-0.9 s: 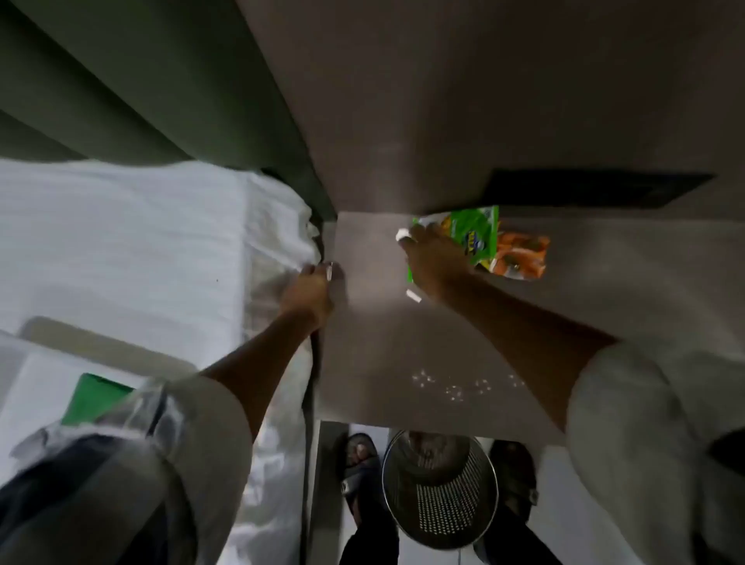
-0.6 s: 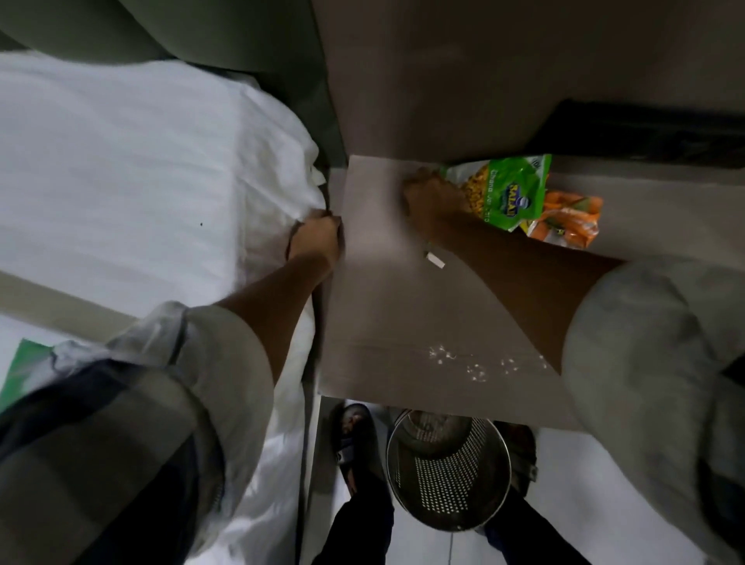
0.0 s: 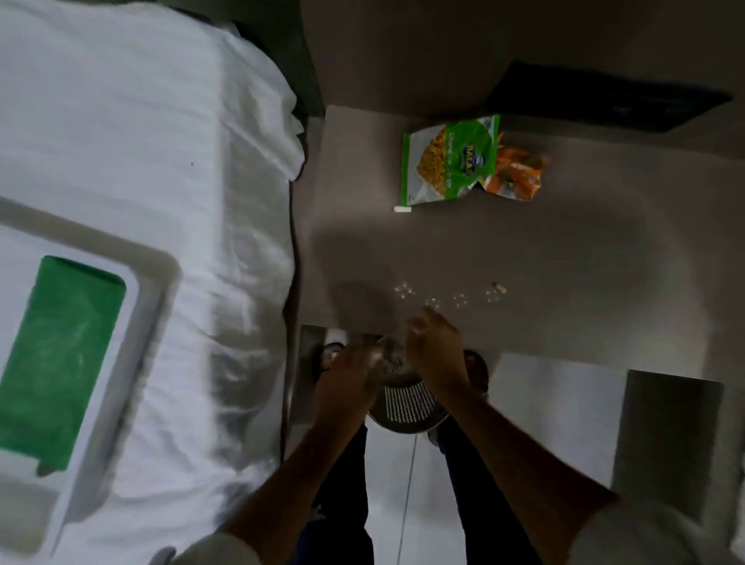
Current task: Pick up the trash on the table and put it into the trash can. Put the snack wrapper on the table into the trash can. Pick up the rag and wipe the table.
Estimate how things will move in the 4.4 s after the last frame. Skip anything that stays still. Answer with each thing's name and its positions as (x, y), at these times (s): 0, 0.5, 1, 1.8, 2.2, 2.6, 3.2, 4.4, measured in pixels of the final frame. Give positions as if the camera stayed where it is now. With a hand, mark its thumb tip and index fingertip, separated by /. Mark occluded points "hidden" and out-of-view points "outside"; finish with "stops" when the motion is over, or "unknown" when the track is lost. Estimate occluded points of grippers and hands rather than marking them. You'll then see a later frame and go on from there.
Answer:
green snack bag: (449, 161) (449, 161) (493, 167) (446, 327) (424, 402) stops
orange snack wrapper: (516, 174) (516, 174) (518, 201) (451, 395) stops
white cigarette butt: (403, 209) (403, 209) (403, 209) (403, 209) (434, 248) (435, 280) hidden hidden
green rag: (58, 361) (58, 361) (58, 361) (58, 361) (58, 361) (58, 361) (58, 361) (243, 379)
left hand: (379, 356)/(378, 350) (411, 382)/(407, 374) (475, 204)/(470, 184) (436, 373)/(419, 353) (437, 258)/(433, 239) (430, 281)/(427, 282) (418, 387)/(418, 362) (197, 382)/(185, 350)
right hand: (415, 327)/(407, 324) (483, 364)/(479, 363) (538, 196)/(547, 182) (501, 359)/(499, 367) (534, 311)/(535, 308) (516, 331)/(519, 335) (478, 395)/(468, 400) (240, 388)/(244, 354)

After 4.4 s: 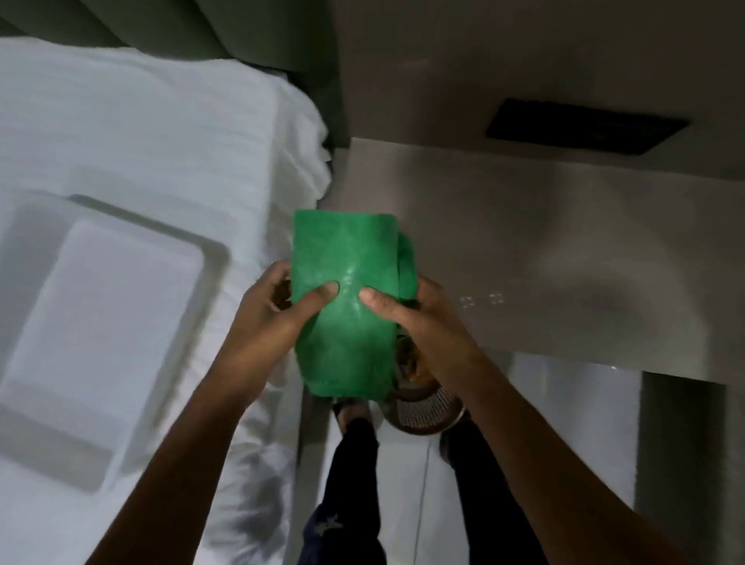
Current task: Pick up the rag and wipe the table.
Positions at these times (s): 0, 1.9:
green rag: (349, 303) (491, 394)
left hand: (331, 285)/(323, 264) (432, 366)/(438, 389)
right hand: (360, 292)/(358, 276) (496, 423)/(493, 399)

